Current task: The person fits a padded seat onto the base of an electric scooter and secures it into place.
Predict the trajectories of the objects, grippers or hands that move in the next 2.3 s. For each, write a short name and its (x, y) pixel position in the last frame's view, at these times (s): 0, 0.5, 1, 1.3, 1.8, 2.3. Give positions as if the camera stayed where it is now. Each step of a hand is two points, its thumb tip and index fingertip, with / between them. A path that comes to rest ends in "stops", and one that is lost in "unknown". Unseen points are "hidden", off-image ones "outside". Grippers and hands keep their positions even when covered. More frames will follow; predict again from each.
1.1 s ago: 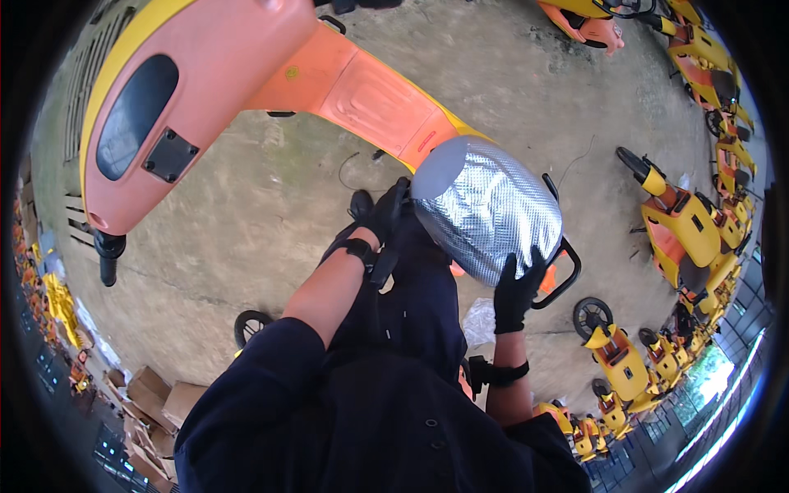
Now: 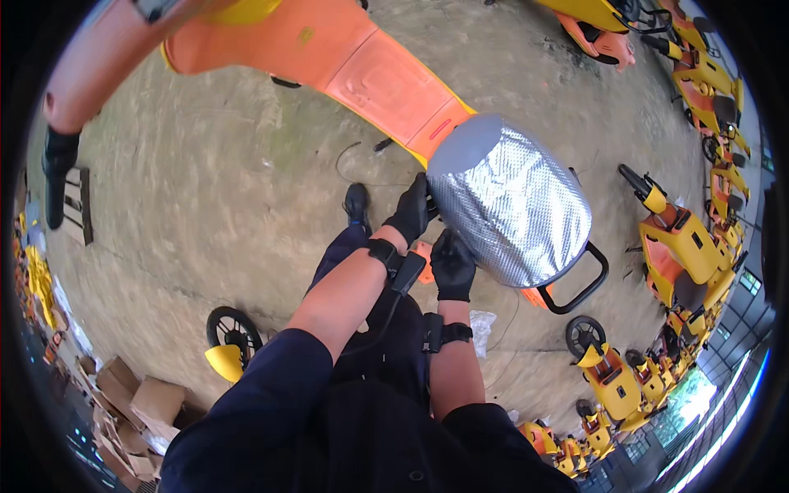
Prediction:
left hand: (415, 171)/(434, 177) (427, 180)/(445, 194) (424, 182)/(449, 196) (426, 183)/(433, 195) (435, 185)/(454, 180) (445, 180)/(458, 181)
right hand: (458, 243)/(453, 229) (465, 240)/(453, 233) (453, 241)/(442, 239) (450, 248)/(441, 246) (470, 235)/(456, 241) (445, 181)/(438, 181)

